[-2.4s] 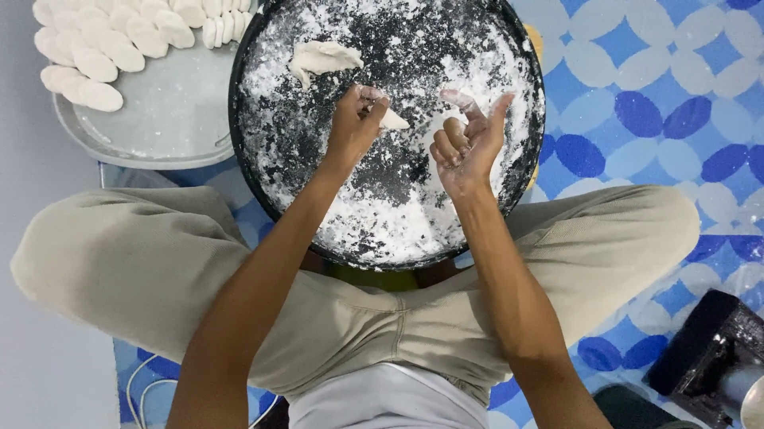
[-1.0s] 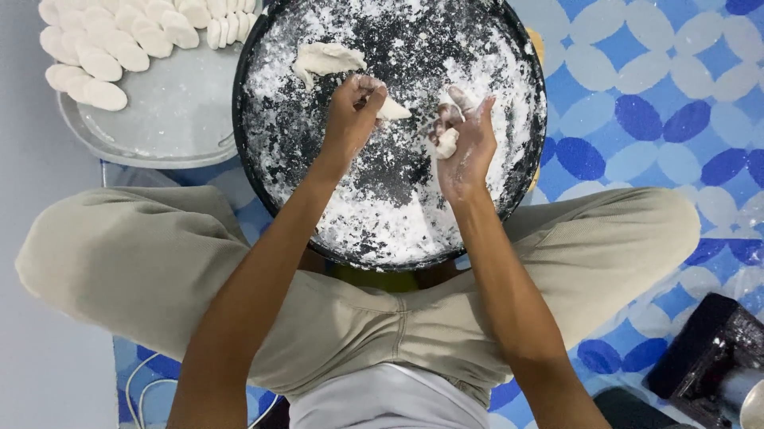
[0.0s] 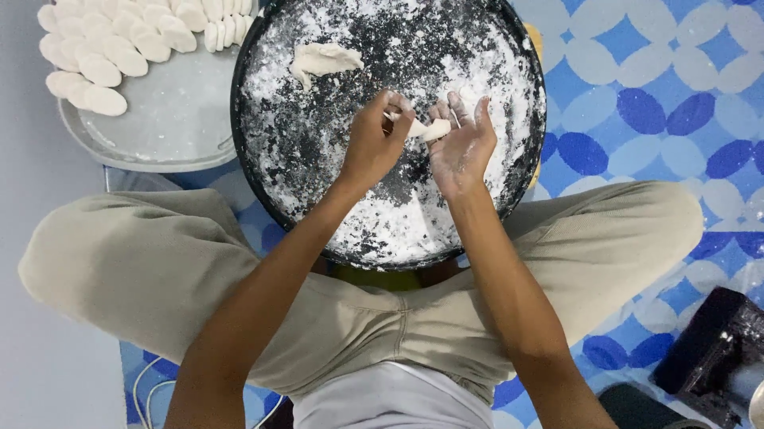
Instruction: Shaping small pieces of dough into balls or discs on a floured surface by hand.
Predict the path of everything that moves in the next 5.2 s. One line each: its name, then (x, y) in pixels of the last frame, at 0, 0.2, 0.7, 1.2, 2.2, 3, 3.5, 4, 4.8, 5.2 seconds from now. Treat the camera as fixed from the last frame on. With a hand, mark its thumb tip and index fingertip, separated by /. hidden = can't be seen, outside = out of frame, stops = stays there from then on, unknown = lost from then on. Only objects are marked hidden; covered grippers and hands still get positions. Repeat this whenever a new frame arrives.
small dough piece: (437, 129) (447, 124) (451, 144) (476, 132) (406, 166) (419, 136) (372, 156) hidden hidden hidden
tapered dough scrap: (412, 126) (420, 139) (428, 152) (427, 152) hidden hidden hidden hidden hidden hidden
left hand: (408, 110)/(409, 109) (428, 143)/(423, 128) (439, 158)/(433, 142) (438, 158)/(436, 160) (386, 161)/(385, 169) (297, 73)/(308, 48) (311, 77)/(313, 53) (277, 60)/(270, 31) (258, 51)/(230, 36) (256, 49)/(228, 31)
right hand: (483, 102)/(450, 97) (494, 101)/(461, 92) (508, 100)/(468, 93) (533, 100)/(475, 97) (409, 103)/(389, 139) (449, 98)/(417, 96) (431, 114)/(406, 114) (336, 89)/(339, 56) (304, 121)/(323, 71) (296, 116)/(310, 52)

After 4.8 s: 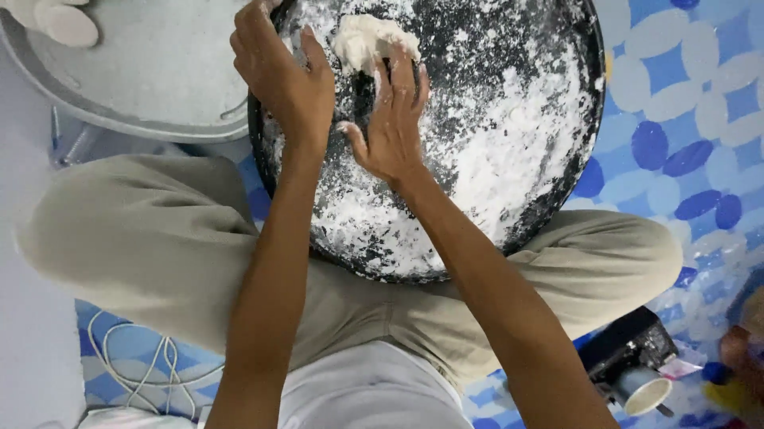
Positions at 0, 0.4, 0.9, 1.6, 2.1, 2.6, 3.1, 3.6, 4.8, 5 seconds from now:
left hand: (300, 24)/(270, 1) (299, 21)/outside (312, 32)/(266, 9) (322, 39)/(283, 12) (303, 26)/(275, 5) (300, 25)/outside (296, 37)/(270, 11) (313, 32)/(297, 17) (321, 41)/(308, 16) (319, 43)/(311, 19)
right hand: (342, 126)/(371, 59) (333, 119)/(367, 41) (399, 119)/(412, 57) (353, 182)/(354, 111) (343, 154)/(352, 80) (384, 95)/(432, 35) (422, 102)/(464, 55) (505, 117)/(488, 98) (431, 179)/(432, 174) (457, 176)/(443, 192)

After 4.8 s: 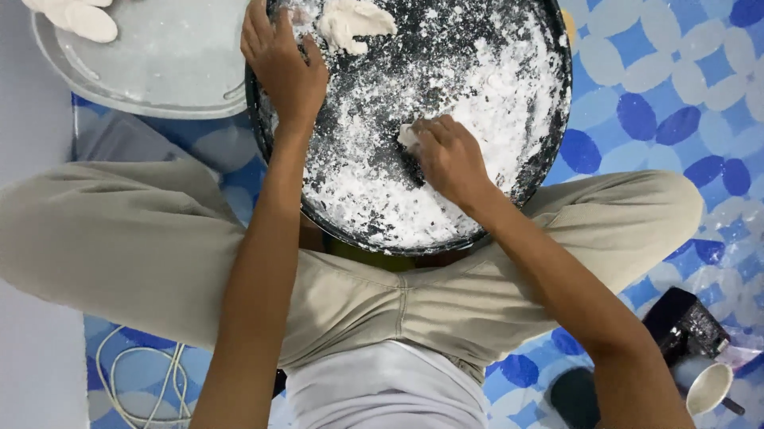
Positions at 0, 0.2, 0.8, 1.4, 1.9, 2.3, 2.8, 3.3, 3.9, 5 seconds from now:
left hand: (301, 30)/(287, 6) (299, 33)/(290, 10) (299, 26)/outside (298, 22)/outside (299, 21)/(285, 2) (296, 4)/outside (295, 2)/outside (302, 21)/outside (300, 16)/outside outside
right hand: (413, 136)/(412, 130) (436, 127)/(424, 144) (407, 137)/(432, 22) (442, 133)/(407, 64) (359, 65)/(374, 20) (350, 72)/(372, 11) (352, 54)/outside (414, 35)/(430, 5) (408, 44)/(408, 20) (360, 69)/(386, 12)

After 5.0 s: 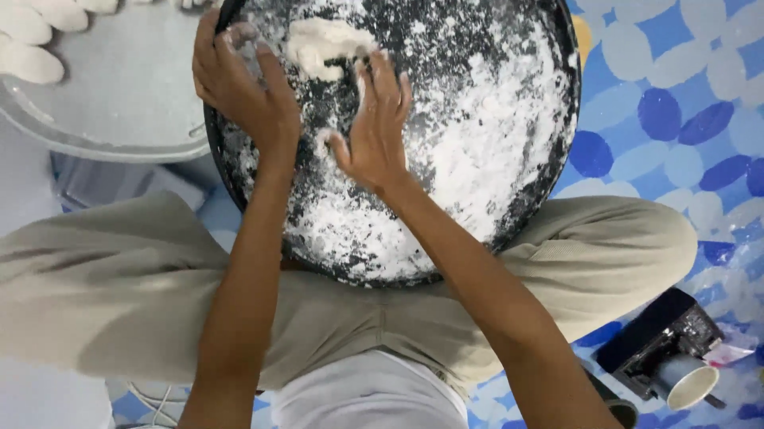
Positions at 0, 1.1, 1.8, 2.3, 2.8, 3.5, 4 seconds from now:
small dough piece: hidden (389, 177) (391, 175) (394, 183) (384, 190) (397, 197) hidden
tapered dough scrap: hidden (331, 78) (341, 104) stops
left hand: (255, 50)/(237, 19) (367, 164)/(372, 128) (377, 194)/(393, 143) (378, 201)/(399, 149) (366, 209)/(387, 159) (380, 240)/(387, 189) (355, 228)/(323, 175)
right hand: (329, 133)/(360, 60) (387, 198)/(395, 157) (394, 183)/(399, 167) (401, 188)/(398, 176) (391, 189)/(394, 187) (425, 159)/(419, 141) (364, 129)/(378, 86)

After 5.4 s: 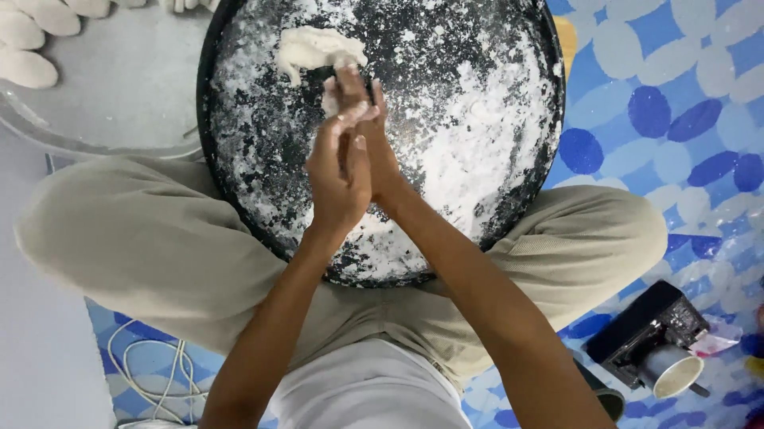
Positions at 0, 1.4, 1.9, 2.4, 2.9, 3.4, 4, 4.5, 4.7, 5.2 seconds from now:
small dough piece: hidden hidden (394, 165) (395, 162) (392, 169) (390, 175) (382, 176) (402, 189) (420, 184) (421, 172)
left hand: (361, 139)/(359, 116) (285, 144)/(276, 129) (291, 108)/(284, 99) (300, 104)/(295, 91) (322, 124)/(321, 109) (374, 163)/(371, 135) (369, 182)/(370, 162) (391, 203)/(392, 181) (401, 222)/(410, 189) (383, 211)/(390, 187)
right hand: (323, 125)/(318, 107) (350, 127)/(359, 92) (329, 113)/(321, 76) (337, 105)/(349, 59) (374, 109)/(396, 75) (410, 141)/(408, 132) (394, 191)/(397, 173) (406, 188)/(415, 182) (426, 190)/(423, 185) (427, 186)/(430, 165)

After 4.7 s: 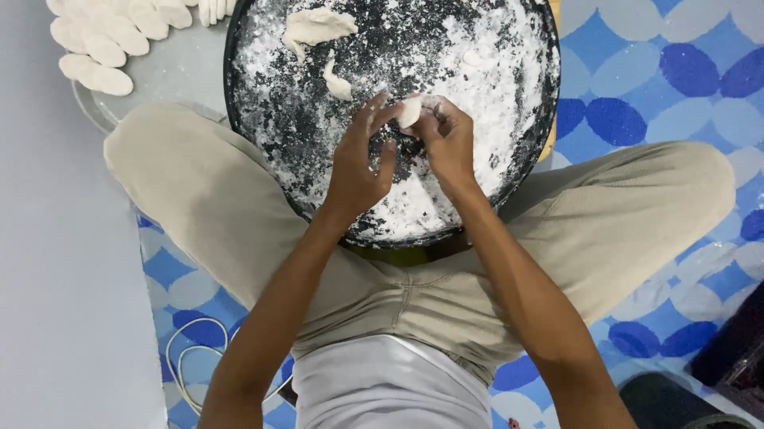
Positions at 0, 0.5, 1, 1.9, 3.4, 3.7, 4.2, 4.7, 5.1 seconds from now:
small dough piece: (409, 112) (410, 105) (404, 102) (424, 99) (406, 122) (426, 121) (426, 129) (416, 121) (427, 121)
left hand: (390, 140)/(386, 91) (373, 136)/(370, 99) (364, 123)/(361, 103) (350, 117)/(345, 101) stops
right hand: (415, 117)/(411, 112) (417, 115)/(419, 97) (410, 109)/(403, 86) (423, 99)/(424, 84) (403, 108)/(397, 106) (422, 106)/(433, 78) (476, 88)/(423, 86) (419, 104)/(432, 80) (421, 113)/(431, 79)

